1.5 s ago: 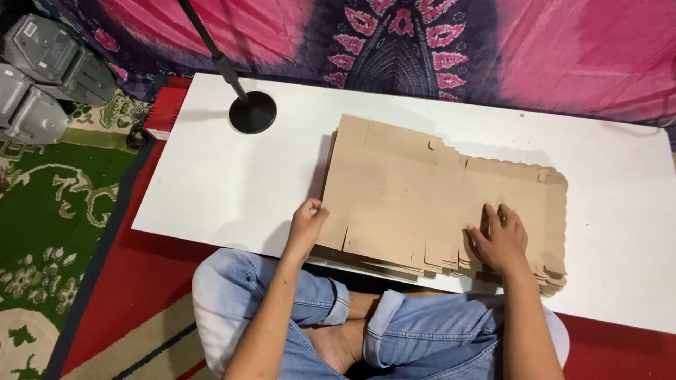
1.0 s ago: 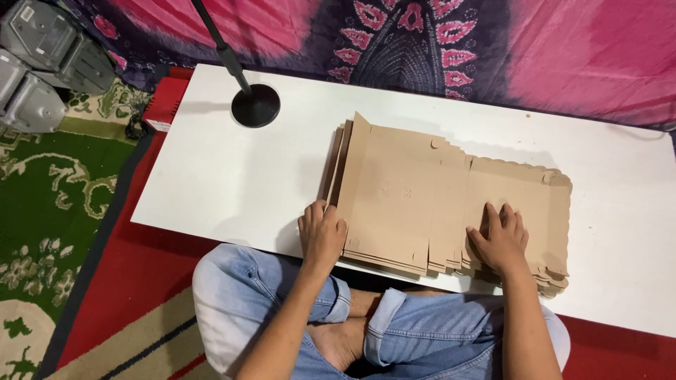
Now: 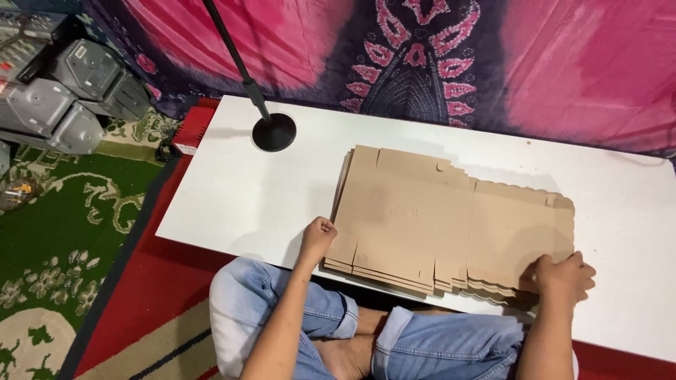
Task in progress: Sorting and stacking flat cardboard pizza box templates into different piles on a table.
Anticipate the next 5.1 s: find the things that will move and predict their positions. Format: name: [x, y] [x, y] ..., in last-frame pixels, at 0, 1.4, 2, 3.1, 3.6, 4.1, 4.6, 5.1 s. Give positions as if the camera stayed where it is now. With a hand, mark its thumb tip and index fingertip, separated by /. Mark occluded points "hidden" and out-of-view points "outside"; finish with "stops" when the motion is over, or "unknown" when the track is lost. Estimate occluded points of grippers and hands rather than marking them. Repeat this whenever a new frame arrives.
flat cardboard pizza box template: [446, 226] [444, 225] [444, 224] [439, 226] [446, 207] [421, 230] [422, 226] [433, 225]
left hand: [333, 231]/[333, 229] [331, 244]/[328, 233] [336, 243]/[329, 247] [341, 227]/[338, 219] [329, 211]/[325, 197] [323, 232]/[306, 220] [320, 253]/[321, 244] [338, 259]/[318, 268]
right hand: [549, 258]/[575, 256] [560, 269]/[564, 268] [574, 262]/[577, 263] [543, 264]/[543, 271] [556, 248]/[552, 250] [533, 253]/[538, 247] [544, 263]/[533, 253] [461, 257]/[454, 269]

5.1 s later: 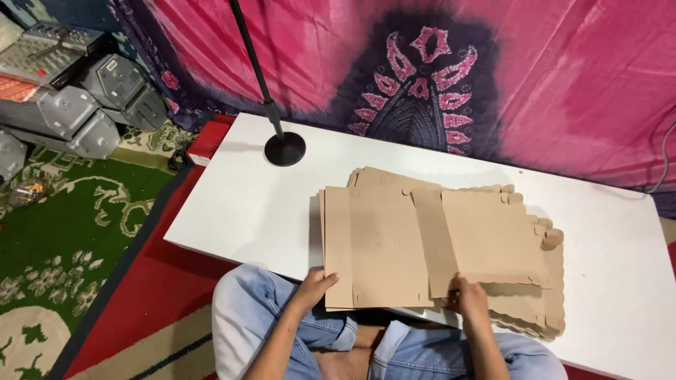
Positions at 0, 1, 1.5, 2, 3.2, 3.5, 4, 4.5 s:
flat cardboard pizza box template: [431, 245] [427, 255] [426, 261] [420, 256] [418, 243] stops
flat cardboard pizza box template: hidden hidden [524, 230] [508, 219] [508, 229] [509, 231] [512, 228] [505, 216]
left hand: [339, 274]/[320, 281] [331, 271]/[323, 273] [318, 251]/[317, 243] [328, 268]/[323, 268] [312, 253]/[312, 250] [315, 242]/[313, 237] [337, 233]/[330, 220] [344, 232]/[341, 226]
right hand: [457, 277]/[450, 289] [465, 278]/[465, 285] [462, 285]/[461, 277] [449, 283]/[451, 280] [454, 282]/[455, 281] [456, 264]/[470, 268] [456, 260]/[469, 256] [458, 264]/[473, 246]

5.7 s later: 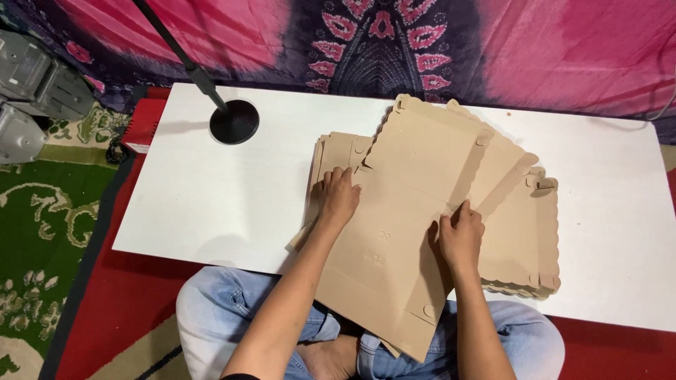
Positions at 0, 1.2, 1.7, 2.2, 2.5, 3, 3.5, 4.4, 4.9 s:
flat cardboard pizza box template: [399, 211] [392, 217] [386, 220] [385, 221] [378, 215] [377, 210] [379, 206] [422, 206] [466, 202]
flat cardboard pizza box template: [499, 169] [499, 169] [499, 169] [499, 169] [499, 169] [499, 169] [499, 169] [559, 195] [609, 194]
stack of cardboard pizza box templates: [512, 237] [512, 237] [512, 237] [512, 237] [512, 237] [512, 237] [495, 248] [521, 255] [572, 255]
left hand: [357, 188]/[349, 172] [342, 173]/[343, 168] [303, 238]/[302, 236] [305, 237]/[304, 233] [298, 223]/[297, 220] [295, 213]/[295, 205] [309, 197]/[301, 192] [363, 199]/[343, 183] [400, 194]/[381, 178]
right hand: [445, 217]/[468, 204] [451, 218]/[465, 195] [443, 233]/[465, 212] [439, 238]/[448, 230] [443, 234]/[452, 228] [436, 239]/[438, 234] [506, 229]/[520, 228] [565, 236]/[580, 236] [587, 251]/[642, 260]

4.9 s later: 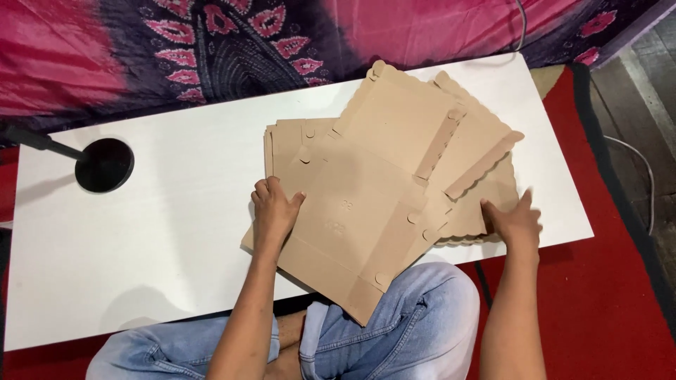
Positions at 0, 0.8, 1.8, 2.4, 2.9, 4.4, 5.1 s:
flat cardboard pizza box template: [368, 185] [374, 173] [293, 208] [209, 232] [184, 238] [206, 220] [195, 230]
flat cardboard pizza box template: [473, 148] [472, 135] [390, 157] [241, 163] [214, 170] hidden [195, 116]
stack of cardboard pizza box templates: [473, 206] [483, 180] [379, 188] stops
left hand: [301, 196]/[278, 184] [300, 188]/[286, 181] [225, 239]/[225, 222] [172, 286]/[158, 272] [148, 294]/[145, 283] [144, 266]/[144, 249] [126, 276]/[125, 255]
right hand: [481, 201]/[530, 193] [495, 192]/[522, 175] [382, 229]/[385, 212] [294, 260]/[304, 231] [263, 258]/[286, 236] [279, 269]/[292, 246] [270, 261]/[280, 244]

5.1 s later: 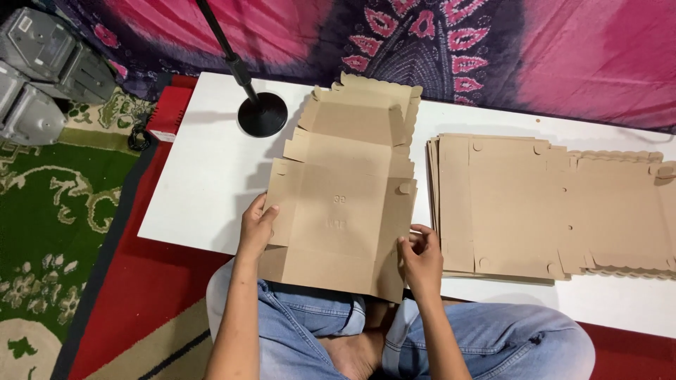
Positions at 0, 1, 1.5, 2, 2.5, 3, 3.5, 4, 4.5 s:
flat cardboard pizza box template: [343, 190] [356, 188] [358, 190] [364, 226] [365, 221] [370, 219] [370, 219] [364, 221] [370, 220]
left hand: [277, 208]/[279, 191] [292, 201]/[288, 190] [295, 222]/[279, 215] [297, 254]/[289, 242] [305, 212]/[300, 201] [314, 201]/[311, 191] [319, 204]/[315, 193] [309, 199]/[308, 198] [316, 192]/[317, 189]
right hand: [399, 241]/[408, 229] [401, 245]/[416, 227] [400, 241]/[413, 227] [423, 267]/[436, 249] [405, 220]/[422, 199] [412, 204]/[426, 188] [412, 204]/[424, 195] [412, 198]/[417, 198] [420, 198]/[423, 198]

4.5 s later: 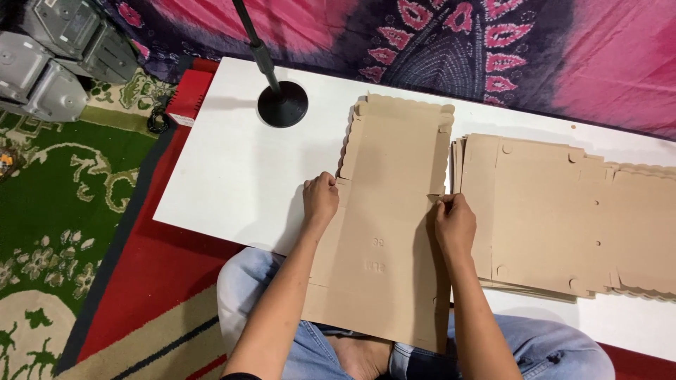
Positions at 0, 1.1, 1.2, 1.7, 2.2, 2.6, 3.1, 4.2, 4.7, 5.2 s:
flat cardboard pizza box template: [386, 222] [386, 223] [384, 228] [381, 240] [377, 236] [364, 230] [380, 220] [390, 254] [388, 251] [363, 242]
left hand: [332, 188]/[333, 186] [324, 211]/[323, 206] [322, 214]/[322, 210] [317, 220]/[317, 217] [316, 219]/[315, 215] [308, 219]/[306, 216] [322, 201]/[323, 195] [326, 248]/[326, 248] [329, 231]/[327, 239] [304, 226]/[305, 229]
right hand: [440, 204]/[443, 204] [439, 202]/[446, 201] [439, 204]/[445, 203] [435, 225]/[442, 219] [423, 226]/[427, 215] [416, 243]/[421, 207] [431, 237]/[440, 208] [449, 261]/[465, 240] [443, 264]/[458, 248] [419, 272]/[435, 261]

